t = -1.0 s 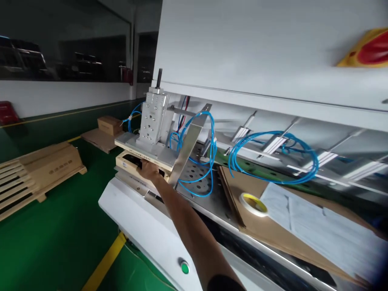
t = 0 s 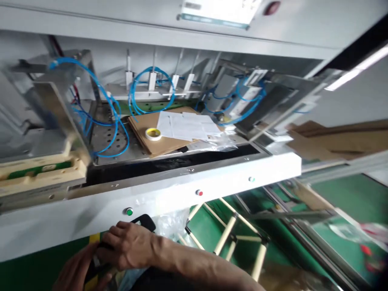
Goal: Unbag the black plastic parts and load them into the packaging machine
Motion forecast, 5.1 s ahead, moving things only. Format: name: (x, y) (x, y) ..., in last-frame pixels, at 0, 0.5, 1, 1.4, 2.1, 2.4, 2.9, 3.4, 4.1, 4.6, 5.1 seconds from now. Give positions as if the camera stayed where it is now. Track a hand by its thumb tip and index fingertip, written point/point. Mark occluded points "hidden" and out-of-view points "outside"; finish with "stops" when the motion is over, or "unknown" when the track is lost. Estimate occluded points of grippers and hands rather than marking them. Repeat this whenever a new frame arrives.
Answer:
long black plastic part: (118, 245) (156, 185) (164, 186) (165, 187) (163, 188) (159, 187) (157, 187) (162, 187) (166, 189) (161, 189) (162, 192)
left hand: (98, 266)/(91, 243) (151, 196)/(151, 178) (157, 196)/(161, 179) (159, 196)/(156, 178) (144, 199)/(147, 198) (145, 192)/(142, 187) (133, 185)/(128, 183) (163, 194)/(160, 175) (163, 196)/(159, 183) (163, 195)/(164, 184) (161, 195)/(164, 186)
right hand: (104, 255)/(101, 250) (181, 201)/(175, 196) (182, 202)/(176, 199) (185, 200)/(179, 196) (183, 191)/(177, 190) (179, 185)/(176, 186) (175, 183)/(172, 181) (174, 179)/(171, 181) (171, 194)/(164, 189) (166, 185)/(164, 182) (177, 188)/(173, 184)

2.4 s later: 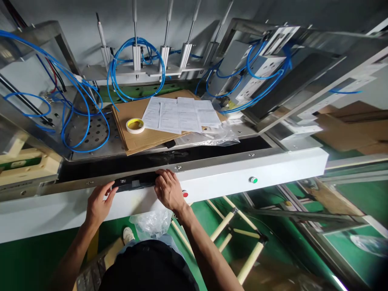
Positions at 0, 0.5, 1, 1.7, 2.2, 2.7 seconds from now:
long black plastic part: (138, 181) (137, 181) (143, 181) (147, 184) (142, 184) (142, 188)
left hand: (116, 188)/(115, 183) (102, 181)/(99, 178) (139, 190)/(136, 170) (138, 192)/(136, 178) (138, 191)/(139, 180) (137, 191)/(139, 182)
right hand: (157, 181)/(153, 182) (155, 178)/(151, 176) (154, 175)/(150, 176) (147, 191)/(139, 184) (143, 181)/(141, 177) (153, 184)/(149, 180)

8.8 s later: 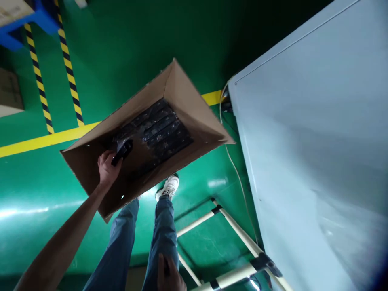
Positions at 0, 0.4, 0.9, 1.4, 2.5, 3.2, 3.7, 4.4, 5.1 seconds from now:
long black plastic part: (121, 153) (108, 195) hidden hidden hidden hidden hidden hidden hidden
clear plastic bag: (123, 150) (133, 190) hidden hidden hidden hidden hidden hidden hidden
left hand: (120, 157)/(117, 154) (83, 232)/(97, 214) unknown
right hand: (161, 254)/(158, 254) outside unknown

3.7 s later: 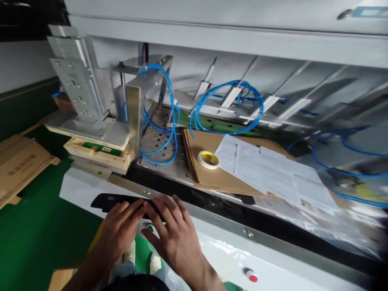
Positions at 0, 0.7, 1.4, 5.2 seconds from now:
long black plastic part: (125, 205) (98, 145) (101, 143) hidden
left hand: (134, 214)/(145, 207) (110, 228)/(114, 215) (116, 230)/(119, 217) outside
right hand: (147, 226)/(143, 203) (104, 152)/(111, 139) (107, 147)/(112, 140) unknown

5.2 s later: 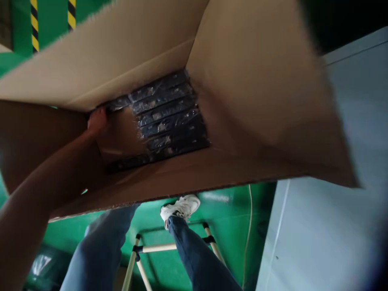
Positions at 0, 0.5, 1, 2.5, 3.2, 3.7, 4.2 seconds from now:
black plastic part in clear bag: (114, 105) (99, 133) hidden hidden hidden hidden hidden

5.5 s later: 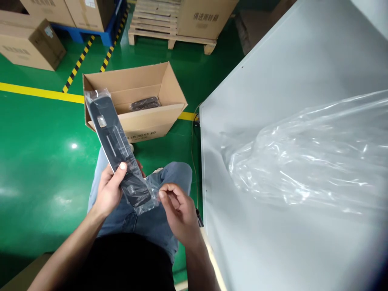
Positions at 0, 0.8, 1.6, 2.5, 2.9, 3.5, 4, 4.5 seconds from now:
black plastic part in clear bag: (119, 152) (142, 170) (156, 195) (151, 210) (146, 211) (135, 177) (144, 181) (137, 171)
left hand: (127, 160)/(132, 159) (143, 173)/(148, 173) (159, 194)/(160, 189) (144, 199)/(143, 199) (139, 195)/(140, 200) (131, 163)/(138, 174) (144, 168)/(146, 170) (142, 168)/(143, 165)
right hand: (160, 189)/(158, 194) (162, 182)/(161, 186) (178, 172)/(180, 168) (202, 162)/(197, 161) (203, 159)/(202, 160) (153, 197)/(146, 193) (152, 203)/(144, 191) (164, 198)/(160, 181)

